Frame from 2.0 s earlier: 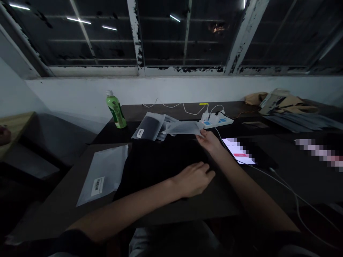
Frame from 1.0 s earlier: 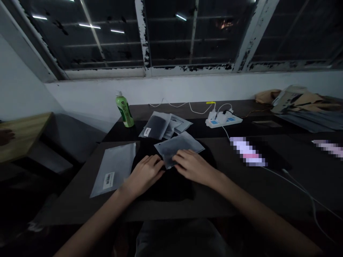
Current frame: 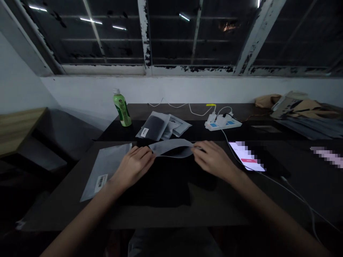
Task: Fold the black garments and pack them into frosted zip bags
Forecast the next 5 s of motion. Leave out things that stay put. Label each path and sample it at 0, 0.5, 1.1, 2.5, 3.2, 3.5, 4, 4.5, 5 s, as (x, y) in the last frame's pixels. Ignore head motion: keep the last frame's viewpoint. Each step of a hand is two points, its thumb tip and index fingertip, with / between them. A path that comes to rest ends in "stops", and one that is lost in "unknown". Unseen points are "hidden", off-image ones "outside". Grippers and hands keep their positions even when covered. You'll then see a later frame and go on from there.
frosted zip bag: (171, 147) (167, 152) (168, 170) (100, 169) stops
black garment: hidden hidden (173, 169) (176, 164) (183, 159) (178, 158) (172, 154) (176, 169) (175, 176)
left hand: (153, 157)/(152, 159) (161, 162)/(163, 165) (150, 157)/(149, 172) (173, 191)/(177, 184) (159, 182)/(171, 182) (152, 171)/(163, 170) (138, 150)/(139, 137) (128, 138)/(139, 128) (158, 175)/(157, 159)
right hand: (196, 154)/(190, 152) (177, 151)/(175, 148) (178, 152)/(170, 152) (179, 148)/(180, 146) (207, 136)/(200, 128) (203, 141)/(196, 136) (207, 121)/(205, 122) (211, 127)/(208, 132) (184, 166)/(184, 154)

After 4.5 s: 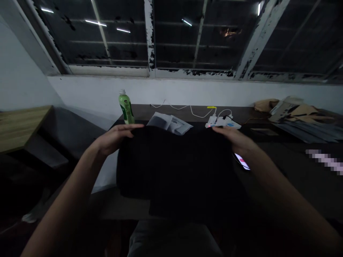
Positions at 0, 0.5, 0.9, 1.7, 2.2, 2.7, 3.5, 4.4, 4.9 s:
frosted zip bag: (159, 122) (159, 122) (159, 122) (157, 122) (155, 119) (165, 160) (173, 154) (170, 155) (173, 161)
black garment: (177, 168) (175, 171) (178, 164) (184, 174) stops
black garment: (159, 123) (159, 123) (159, 123) (157, 122) (156, 118) (165, 159) (173, 149) (169, 153) (173, 157)
left hand: (135, 135)/(144, 127) (161, 171)/(159, 157) (158, 144)/(156, 143) (169, 110)/(169, 111) (141, 99)/(141, 106) (178, 145)/(180, 144) (159, 143)/(156, 149) (176, 129)/(179, 125) (157, 155)/(153, 164)
right hand: (212, 127)/(209, 132) (185, 163)/(185, 153) (193, 155)/(190, 152) (166, 118)/(165, 121) (178, 116)/(180, 123) (184, 147)/(187, 149) (193, 141)/(195, 146) (181, 195)/(184, 206) (189, 155)/(186, 156)

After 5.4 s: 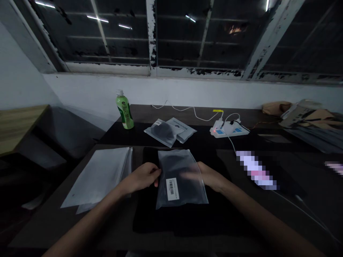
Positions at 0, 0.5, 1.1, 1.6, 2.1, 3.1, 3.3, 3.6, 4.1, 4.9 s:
frosted zip bag: (181, 178) (171, 163) (111, 174) (106, 179) stops
black garment: (182, 178) (183, 170) (183, 178) (184, 190) (183, 197) (195, 219) (197, 222) hidden (199, 226) (198, 231)
left hand: (163, 170)/(157, 181) (154, 159)/(149, 167) (91, 171)/(90, 170) (182, 187)/(168, 165) (165, 186)/(171, 183) (142, 204)/(148, 183) (143, 199)/(148, 193) (142, 155)/(141, 155) (151, 146)/(149, 145) (165, 189)/(167, 168)
right hand: (181, 174)/(180, 174) (191, 165)/(199, 169) (193, 170)/(206, 178) (194, 172)/(205, 182) (190, 196)/(195, 180) (244, 193)/(235, 173) (239, 181)/(233, 171) (243, 151)/(238, 149) (220, 145)/(218, 145) (170, 141)/(171, 140)

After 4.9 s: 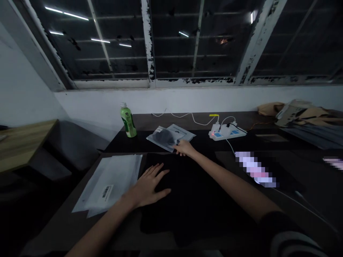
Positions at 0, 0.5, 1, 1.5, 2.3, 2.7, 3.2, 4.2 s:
frosted zip bag: (163, 138) (173, 132) (188, 174) (188, 171) (186, 168) (186, 170) (185, 170) (118, 180)
black garment: (164, 137) (173, 131) (188, 173) (188, 171) (186, 169) (187, 172) (186, 170) (190, 179)
left hand: (169, 191)/(170, 171) (156, 167)/(156, 165) (167, 199)/(171, 196) (170, 196)/(176, 198) (164, 186)/(165, 189) (164, 185)/(167, 185) (174, 192)/(179, 193) (104, 176)/(102, 179)
right hand: (171, 146)/(173, 145) (192, 132)/(188, 134) (201, 188)/(195, 188) (187, 199)/(178, 197) (219, 166)/(215, 163) (204, 182)/(197, 177) (195, 181)/(187, 175) (208, 180)/(196, 169)

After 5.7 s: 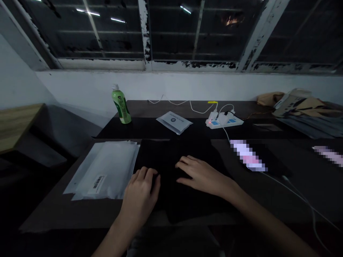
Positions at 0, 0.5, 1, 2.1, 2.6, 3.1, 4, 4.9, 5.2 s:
black garment: (171, 173) (174, 171) (177, 171) (203, 154) (183, 178) (183, 179) (186, 181) (180, 179) (179, 179)
left hand: (157, 175)/(158, 176) (166, 175)/(166, 175) (174, 183)/(173, 164) (141, 155)/(145, 147) (143, 195)/(147, 177) (141, 172)/(142, 171) (164, 193)/(168, 194) (137, 164)/(134, 154) (128, 171)/(130, 162)

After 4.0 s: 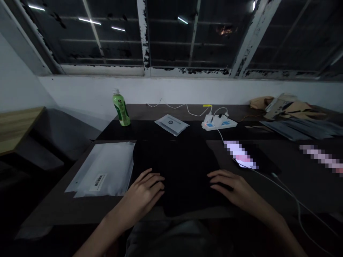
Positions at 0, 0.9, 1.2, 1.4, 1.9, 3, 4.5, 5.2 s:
frosted zip bag with round logo: (172, 125) (172, 125) (172, 125) (172, 125) (171, 123) (163, 124) (167, 152) (171, 158)
black garment: (182, 178) (177, 177) (175, 177) (175, 177) (181, 179) stops
left hand: (162, 189)/(166, 190) (136, 163)/(133, 153) (128, 168)/(130, 160) (135, 167)/(134, 159) (159, 172)/(158, 153) (155, 158)/(149, 141) (149, 161)/(154, 155) (159, 172)/(164, 167)
right hand: (213, 184)/(209, 183) (204, 148)/(205, 143) (205, 147)/(205, 146) (202, 144)/(202, 142) (175, 139)/(176, 134) (185, 123)/(181, 125) (182, 159)/(172, 159) (185, 162)/(181, 163)

